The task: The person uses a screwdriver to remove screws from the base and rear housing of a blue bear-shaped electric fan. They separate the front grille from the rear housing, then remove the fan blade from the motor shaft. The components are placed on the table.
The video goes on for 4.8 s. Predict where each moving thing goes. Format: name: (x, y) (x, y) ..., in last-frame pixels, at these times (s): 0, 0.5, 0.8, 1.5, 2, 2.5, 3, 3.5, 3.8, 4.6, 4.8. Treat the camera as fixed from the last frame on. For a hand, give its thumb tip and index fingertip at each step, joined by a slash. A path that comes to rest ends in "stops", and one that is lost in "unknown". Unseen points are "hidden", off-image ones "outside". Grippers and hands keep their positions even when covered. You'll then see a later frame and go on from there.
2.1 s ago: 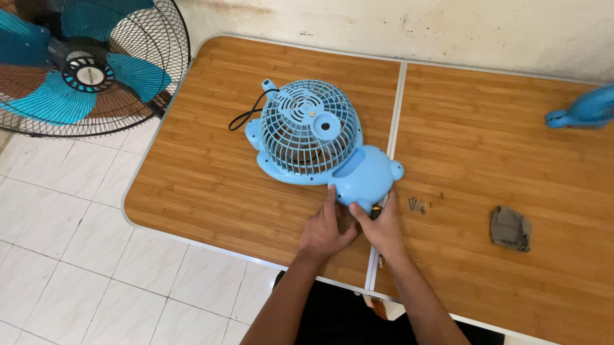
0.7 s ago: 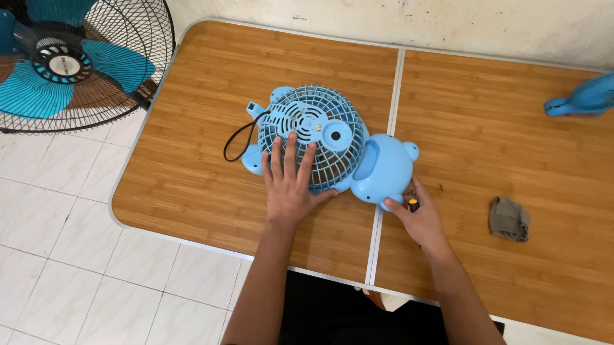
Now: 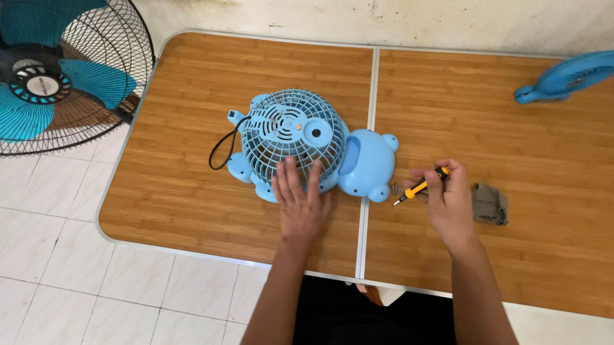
black and orange screwdriver: (421, 186) (390, 177) (377, 178) (366, 173) (368, 177) (360, 172) (363, 168) (357, 175) stops
left hand: (334, 193)/(314, 160) (367, 202)/(345, 173) (365, 198)/(344, 172) (358, 198)/(345, 170) (354, 197)/(342, 170) stops
right hand: (432, 171)/(436, 164) (385, 181)/(405, 154) (367, 185)/(379, 163) (355, 183)/(362, 166) (356, 183)/(366, 169) (348, 182)/(359, 159) (348, 182)/(341, 156) (350, 185)/(349, 159) (356, 186)/(350, 152) (349, 183)/(344, 164) (354, 182)/(348, 155)

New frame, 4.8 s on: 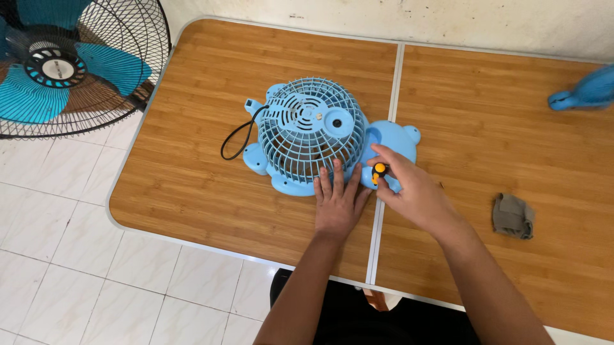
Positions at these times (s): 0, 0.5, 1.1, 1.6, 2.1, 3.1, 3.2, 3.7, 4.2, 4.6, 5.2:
black and orange screwdriver: (378, 172) (379, 175) (375, 175) (375, 181) (380, 162) (381, 183) (378, 181) (378, 176) (380, 175) (416, 160) (446, 201)
right hand: (375, 183)/(370, 154) (377, 185)/(366, 162) (375, 185)/(370, 167) (370, 193)/(367, 174) (377, 181)/(364, 169) (378, 193)/(363, 177) (380, 193)/(362, 173) (380, 190)/(368, 162) (375, 186)/(370, 169) (421, 166)/(428, 136) (435, 199)/(447, 181)

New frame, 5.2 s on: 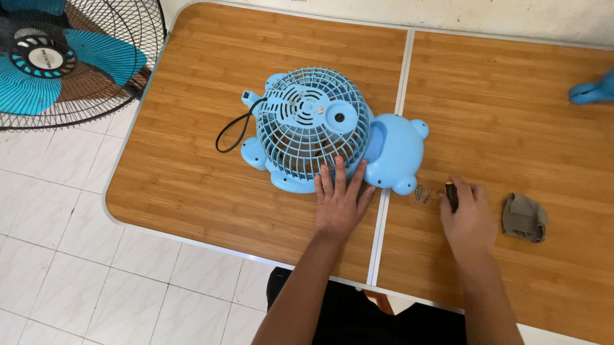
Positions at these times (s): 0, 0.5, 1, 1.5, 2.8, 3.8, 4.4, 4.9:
blue bear fan rear housing with motor and blade: (322, 129) (319, 133) (319, 129) (303, 123) (394, 115) (412, 111) (419, 107) (412, 110)
blue bear-shaped front grille: hidden hidden hidden (290, 164) (387, 98) (406, 94) (416, 81) (396, 93)
black and orange screwdriver: (452, 198) (461, 207) stops
left hand: (372, 193)/(363, 163) (357, 192)/(355, 170) (343, 233)/(334, 216) (339, 184)/(325, 160) (412, 223)/(420, 152) (417, 219)/(434, 149) (425, 211)/(440, 142) (415, 217)/(426, 147)
right hand: (441, 196)/(454, 178) (364, 196)/(366, 156) (358, 181)/(372, 158) (345, 187)/(361, 157) (444, 152)/(412, 156) (452, 161)/(421, 159) (454, 165)/(424, 159) (450, 169)/(433, 164)

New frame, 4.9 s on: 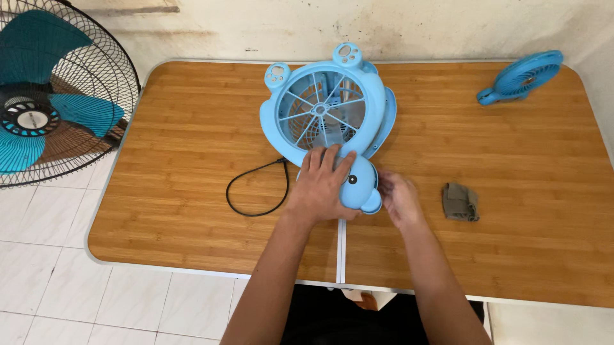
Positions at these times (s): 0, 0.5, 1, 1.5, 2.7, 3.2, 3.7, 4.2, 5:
blue bear fan rear housing with motor and blade: (338, 125) (338, 125) (338, 125) (333, 127) (337, 129) (333, 130) (316, 137) (299, 145) (271, 154)
blue bear-shaped front grille: (320, 112) (321, 114) (320, 114) (321, 115) (332, 127) (328, 127) (318, 137) (304, 144) (276, 155)
left hand: (355, 215)/(352, 153) (352, 219)/(351, 153) (356, 217)/(347, 151) (318, 191)/(303, 174) (277, 108)/(263, 102) (289, 143)/(273, 146) (322, 191)/(292, 189) (297, 224)/(285, 219) (205, 188)/(208, 177)
right hand: (388, 173)/(374, 171) (379, 190)/(379, 181) (383, 195)/(381, 185) (354, 194)/(374, 172) (425, 165)/(433, 157) (343, 187)/(352, 172) (360, 171)/(356, 156) (345, 169)/(343, 163) (313, 182)/(327, 168)

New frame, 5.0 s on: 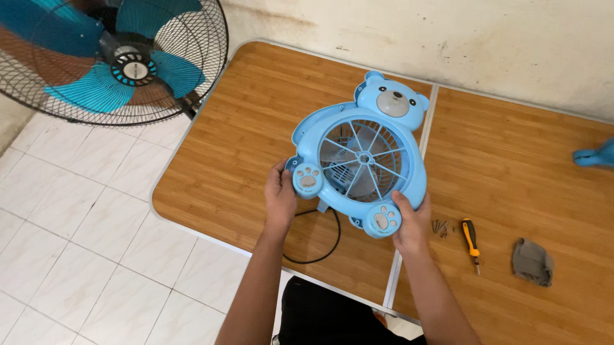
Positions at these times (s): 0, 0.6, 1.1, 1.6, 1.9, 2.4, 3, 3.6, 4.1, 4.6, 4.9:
blue bear fan rear housing with motor and blade: (355, 153) (291, 148) (292, 147) (288, 149) (287, 147) (287, 147) (287, 147) (283, 139) (269, 138) (264, 144) (264, 146)
blue bear-shaped front grille: (365, 156) (301, 149) (300, 146) (382, 109) (415, 137) (385, 164) (375, 172) (375, 173) (376, 178) (367, 179) (366, 169)
left hand: (287, 171)/(290, 160) (227, 178)/(226, 167) (232, 181)/(228, 170) (248, 181)/(220, 168) (338, 219)/(318, 183) (362, 224)/(366, 201) (335, 229)/(343, 210) (302, 188)/(304, 173) (286, 189)/(289, 174) (300, 198)/(288, 178) (313, 205)/(297, 180)
right hand: (396, 193)/(409, 182) (331, 177)/(361, 152) (288, 210)/(287, 181) (390, 164)/(395, 146) (433, 181)/(430, 169) (379, 208)/(375, 202) (372, 214)/(361, 235) (373, 222)/(372, 240) (372, 225)/(372, 242) (361, 223)/(375, 247) (328, 178)/(336, 182)

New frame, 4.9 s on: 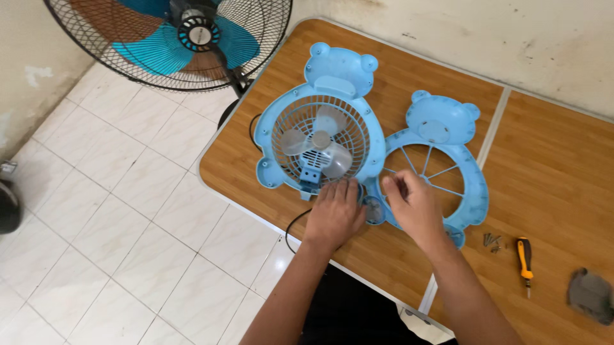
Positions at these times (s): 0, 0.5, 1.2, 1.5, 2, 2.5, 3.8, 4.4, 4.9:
blue bear fan rear housing with motor and blade: (321, 136) (325, 140) (331, 141) (328, 142) (329, 144) stops
left hand: (362, 206)/(350, 178) (348, 196)/(341, 184) (334, 164)/(315, 142) (339, 159)/(316, 146) (335, 157)/(319, 141) (343, 148)/(313, 139) (341, 163)/(322, 143) (341, 167)/(314, 140) (330, 176)/(309, 139)
right hand: (385, 182)/(390, 187) (315, 140)/(336, 136) (318, 139)/(339, 141) (318, 139)/(340, 144) (321, 137)/(340, 148) (343, 145)/(339, 142) (339, 151)/(339, 146) (335, 137)/(337, 144) (307, 132)/(336, 148)

